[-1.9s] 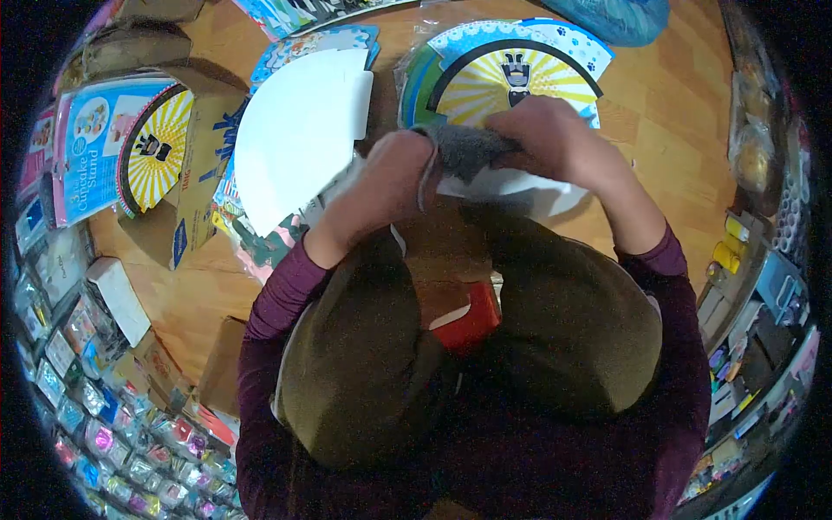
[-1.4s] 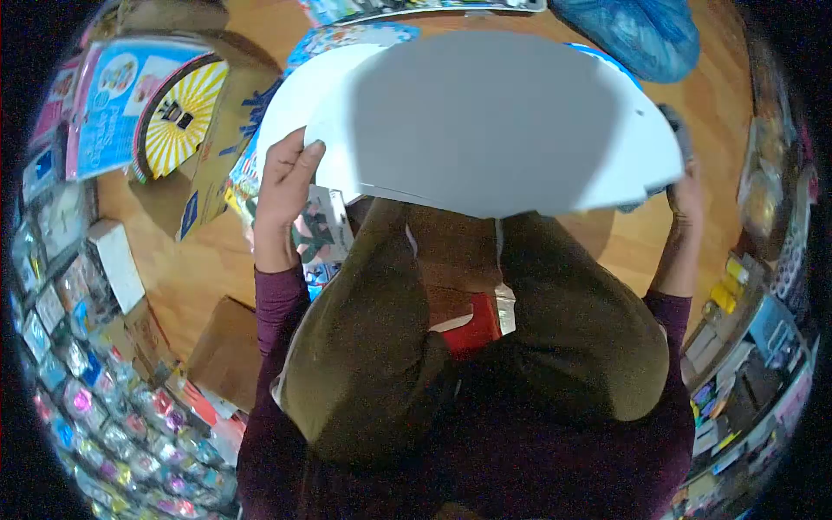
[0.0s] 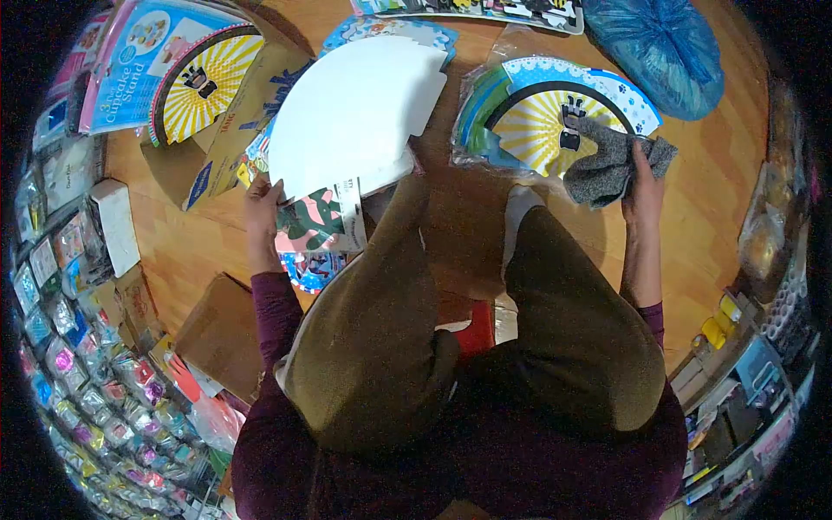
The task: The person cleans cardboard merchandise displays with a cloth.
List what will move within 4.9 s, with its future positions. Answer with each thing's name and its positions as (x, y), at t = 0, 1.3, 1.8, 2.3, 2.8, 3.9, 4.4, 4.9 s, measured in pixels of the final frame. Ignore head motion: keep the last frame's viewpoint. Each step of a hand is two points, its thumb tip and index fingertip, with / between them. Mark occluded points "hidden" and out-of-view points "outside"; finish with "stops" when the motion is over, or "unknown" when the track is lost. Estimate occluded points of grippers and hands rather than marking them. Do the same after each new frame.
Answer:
grey cleaning cloth: (608, 166) (609, 164) (604, 163) (612, 161) (656, 135) (678, 183) (711, 142) (527, 123)
yellow sunburst cardboard sheet: (553, 127) (553, 127) (553, 127) (555, 132) (560, 135) (595, 126) (648, 99) (570, 127)
left hand: (276, 181)/(275, 174) (357, 70)/(346, 39) (397, 123)/(396, 107) (501, 102)/(494, 95) (505, 131)/(495, 124) (500, 131)/(504, 128) (519, 67)/(542, 90) (494, 132)/(501, 138)
right hand: (637, 144)/(639, 136) (629, 142)/(643, 131) (620, 141)/(630, 129) (633, 148)/(643, 141) (630, 146)/(636, 137) (702, 180)/(691, 161) (655, 163)/(668, 145) (495, 178)/(503, 130)

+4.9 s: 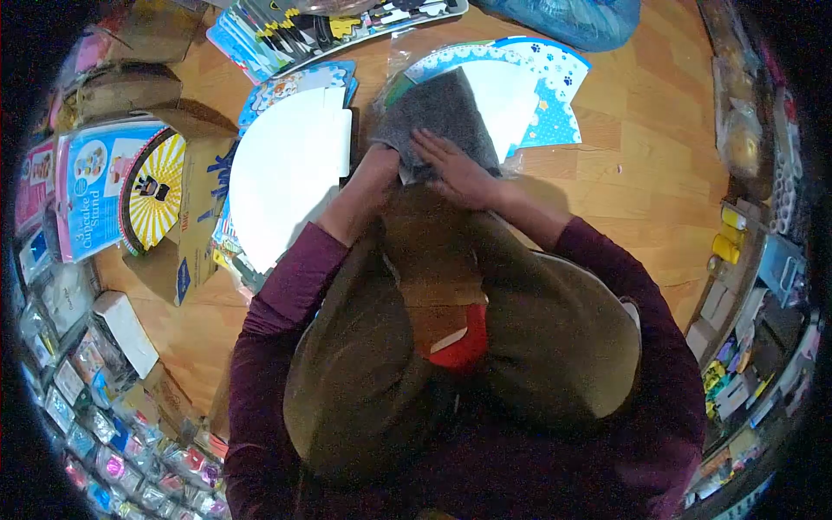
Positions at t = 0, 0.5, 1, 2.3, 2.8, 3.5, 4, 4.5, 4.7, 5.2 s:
grey cleaning cloth: (439, 123) (562, 72) (582, 93) (514, 64) (539, 70) (562, 154) (623, 127) (623, 122) (612, 132) (477, 90)
yellow sunburst cardboard sheet: (491, 107) (455, 128) (296, 170) (283, 174) stops
blue cardboard sheet with yellow cartoon: (553, 110) (553, 110) (489, 101) (478, 100) (481, 100) (496, 95) (507, 37) (470, 143) (488, 133) (449, 120)
left hand: (409, 146)/(420, 148) (396, 160)/(403, 162) (257, 253)/(259, 243) (316, 189)/(309, 175) (320, 191)/(314, 176) (332, 188)/(329, 175) (332, 134)/(379, 133) (381, 180)/(396, 142) (405, 197)/(415, 179) (412, 162)/(425, 174)
right hand: (429, 188)/(418, 140) (535, 95)/(540, 73) (605, 104)/(604, 95) (517, 102)/(524, 51) (546, 61)/(547, 51) (565, 124)/(568, 120) (632, 133)/(633, 118) (620, 122)/(622, 105) (613, 109)/(614, 100) (471, 126)/(474, 94)

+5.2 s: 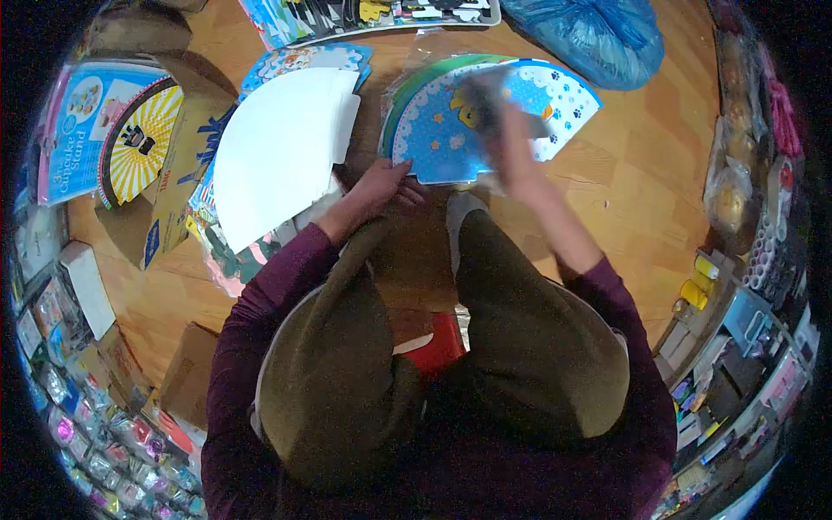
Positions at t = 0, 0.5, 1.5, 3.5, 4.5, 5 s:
grey cleaning cloth: (494, 104) (524, 92) (592, 155) (429, 145) (565, 151) (550, 158)
blue cardboard sheet with yellow cartoon: (462, 127) (459, 132) (498, 125) (491, 130) (280, 151) (283, 150)
puppy paw-print cardboard sheet: (567, 104) (567, 104) hidden hidden (518, 118) (493, 128)
left hand: (412, 162)/(421, 176) (406, 171)/(413, 184) (407, 176)/(418, 194) (390, 189)/(395, 185) (208, 232)/(203, 226) (345, 170)/(343, 146)
right hand: (480, 138)/(489, 107) (499, 121)/(504, 92) (616, 137)/(598, 126) (450, 175)/(431, 152) (574, 128)/(578, 125) (555, 137)/(566, 130)

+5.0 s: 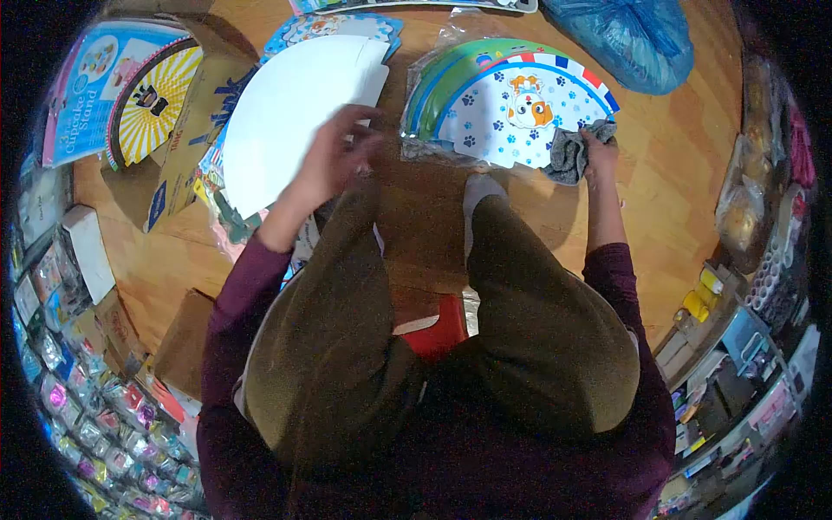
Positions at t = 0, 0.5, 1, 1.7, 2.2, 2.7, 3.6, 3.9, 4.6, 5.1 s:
grey cleaning cloth: (575, 151) (582, 157) (584, 158) (586, 152) (479, 124) (607, 113) (622, 164) (608, 170) (716, 201) (554, 106)
puppy paw-print cardboard sheet: (520, 114) (520, 114) (523, 114) (516, 113) (522, 117) (509, 118) (537, 119) (539, 122) (673, 124) (564, 84)
puppy paw-print cardboard sheet: hidden hidden hidden hidden hidden hidden hidden hidden (518, 112) (465, 96)
left hand: (372, 138)/(372, 113) (449, 146)/(434, 133) (449, 147)/(436, 130) (438, 137)/(429, 133) (433, 139)/(428, 129) (440, 147)/(434, 141) (440, 137)/(444, 141) (441, 130)/(437, 141) (442, 128)/(427, 133) (447, 106)/(454, 111)
right hand: (582, 131)/(593, 126) (583, 137)/(595, 132) (587, 138)/(599, 129) (601, 133)/(605, 127) (448, 161)/(453, 123) (578, 110)/(592, 90) (658, 150)/(630, 131) (623, 132)/(621, 123) (731, 188)/(727, 180) (541, 155)/(537, 126)

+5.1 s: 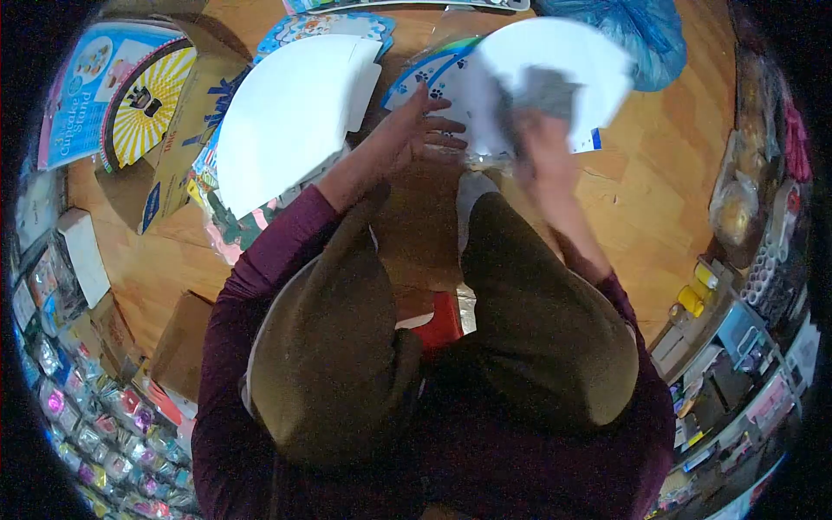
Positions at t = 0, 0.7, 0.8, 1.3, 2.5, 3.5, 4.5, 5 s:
grey cleaning cloth: (541, 101) (501, 101) (544, 85) (592, 119) (457, 117) (661, 112) (527, 89) (595, 117)
puppy paw-print cardboard sheet: (553, 81) (462, 110) (465, 109) (311, 106) (292, 116) stops
puppy paw-print cardboard sheet: (452, 94) (452, 94) (452, 94) (452, 94) (486, 101) (529, 79) (484, 97) (441, 50)
left hand: (434, 103)/(443, 108) (410, 134)/(413, 148) (411, 130)/(418, 148) (238, 152)/(240, 151) (423, 135)/(415, 133) (450, 126)/(478, 107) (418, 156)/(419, 150) (284, 86)/(295, 79)
right hand: (529, 150)/(523, 121) (471, 132)/(467, 95) (515, 98)/(517, 69) (610, 120)/(607, 114) (435, 156)/(429, 121) (708, 128)/(695, 101) (492, 134)/(500, 97) (619, 116)/(604, 110)

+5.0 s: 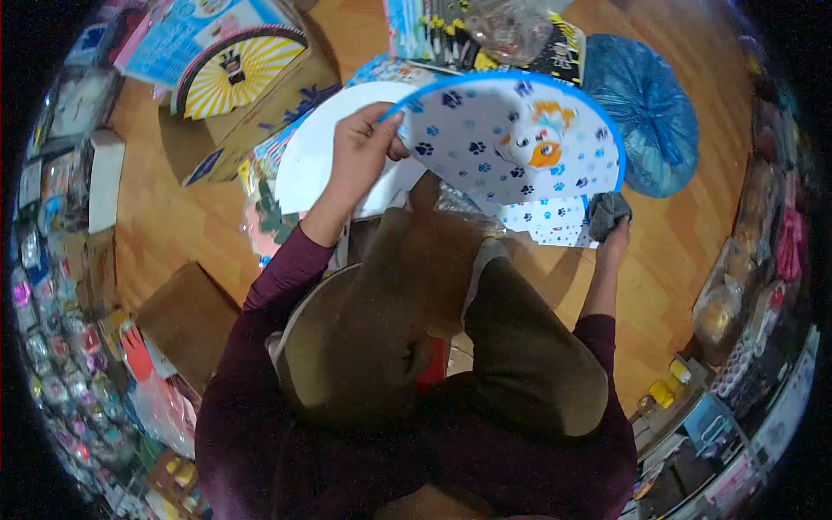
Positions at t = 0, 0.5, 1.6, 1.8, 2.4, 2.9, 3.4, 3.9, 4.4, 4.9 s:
grey cleaning cloth: (607, 214) (595, 219) (583, 221) (583, 222) (586, 220) (538, 191) (608, 217) (659, 241) (514, 288) hidden
puppy paw-print cardboard sheet: (514, 136) (247, 167) (369, 146) stops
puppy paw-print cardboard sheet: (539, 216) (539, 216) (539, 216) (539, 216) (521, 190) (510, 187) (510, 199) (568, 209) (530, 320) (508, 304)
left hand: (401, 121)/(408, 119) (153, 204)/(142, 181) (429, 108)/(423, 96) (468, 162)/(465, 133) (461, 171)/(462, 152) (473, 172)/(479, 154) (466, 194)/(463, 191) (495, 197)/(510, 187) (500, 304)/(507, 299) (444, 267)/(460, 260)
right hand: (627, 216)/(616, 209) (616, 219)/(608, 220) (598, 216)/(594, 219) (597, 217)/(595, 219) (603, 216)/(599, 213) (542, 195)/(555, 178) unknown

